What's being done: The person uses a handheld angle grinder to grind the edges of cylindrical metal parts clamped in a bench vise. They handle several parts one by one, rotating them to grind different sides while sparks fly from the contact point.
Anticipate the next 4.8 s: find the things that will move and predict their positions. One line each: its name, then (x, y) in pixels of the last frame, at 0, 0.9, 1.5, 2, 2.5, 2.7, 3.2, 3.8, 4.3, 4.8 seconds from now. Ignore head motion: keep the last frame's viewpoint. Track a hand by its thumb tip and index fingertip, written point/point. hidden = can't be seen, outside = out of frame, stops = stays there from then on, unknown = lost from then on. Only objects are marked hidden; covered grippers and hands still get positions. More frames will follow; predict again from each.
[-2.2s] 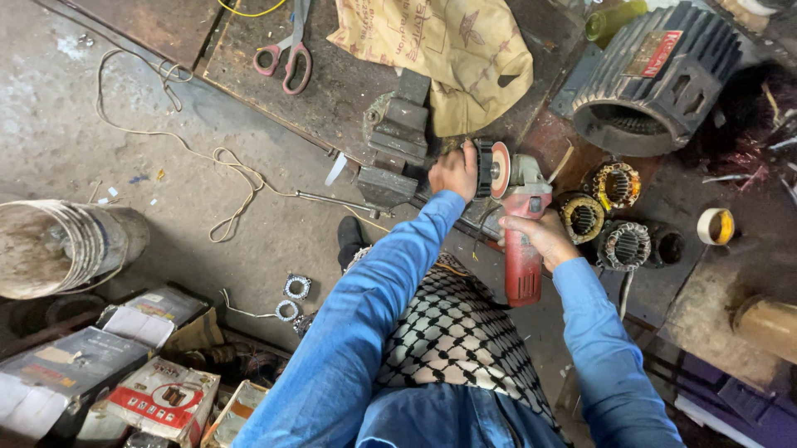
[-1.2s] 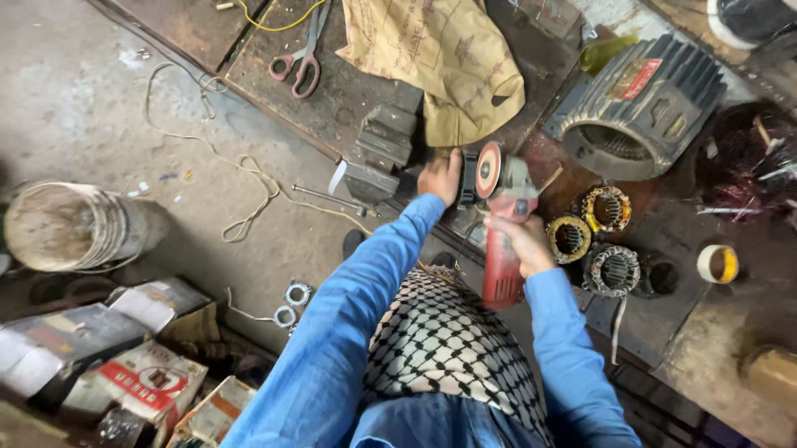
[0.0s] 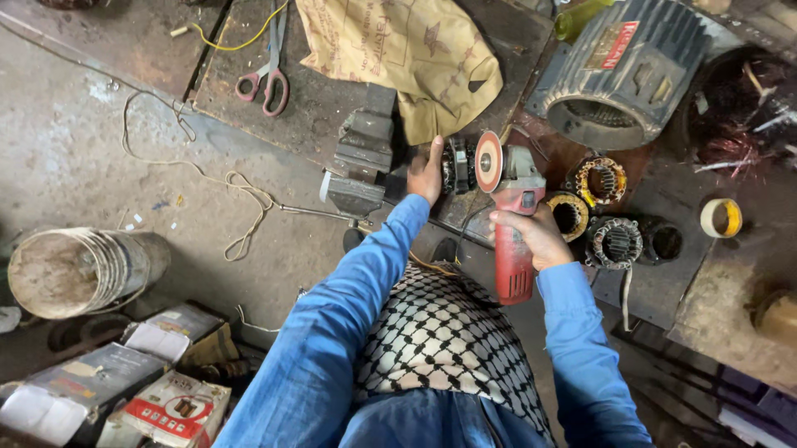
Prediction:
left hand: (439, 135)/(432, 147) (443, 140)/(436, 160) (445, 141)/(440, 159) (446, 142)/(445, 160) stops

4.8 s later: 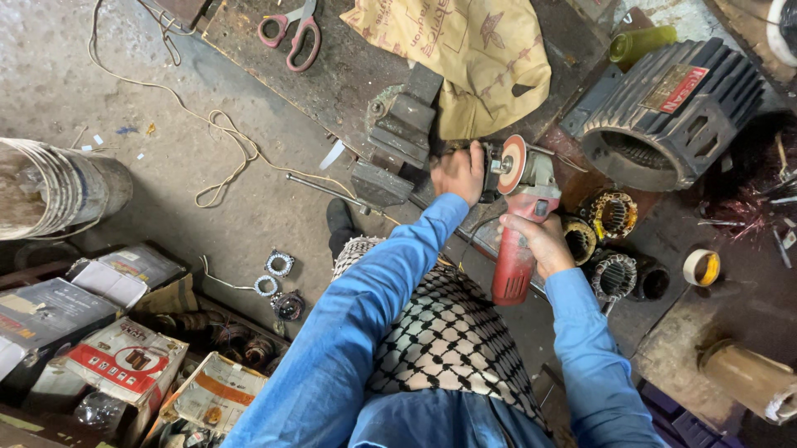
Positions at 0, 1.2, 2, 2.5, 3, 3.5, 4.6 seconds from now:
red angle grinder: (523, 220) (526, 220) (527, 218) (523, 224) (519, 224) (516, 224) (511, 232)

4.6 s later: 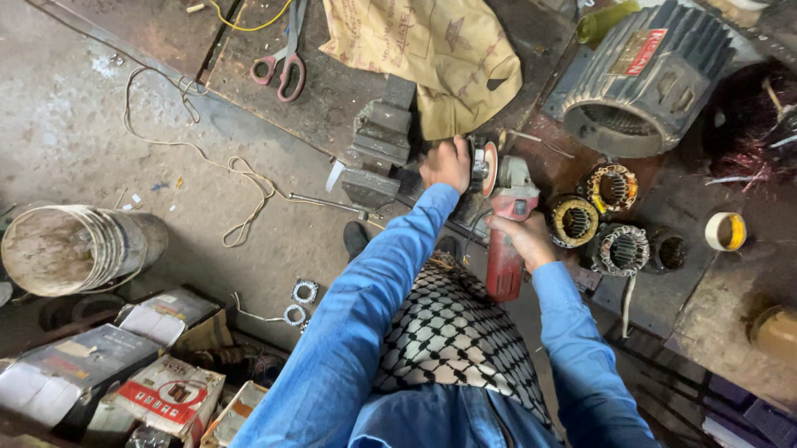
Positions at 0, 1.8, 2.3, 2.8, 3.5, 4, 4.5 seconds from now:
red angle grinder: (509, 220) (502, 225) (522, 209) (542, 192) (517, 221) (507, 213) (501, 209)
black cylindrical motor stator: (473, 165) (465, 164) (465, 147) (466, 144) (464, 165) stops
left hand: (460, 132)/(454, 153) (461, 122)/(450, 143) (454, 111)/(440, 129) (477, 167)/(456, 142) (462, 126)/(440, 142) (469, 132)/(452, 146) (463, 129)/(446, 148)

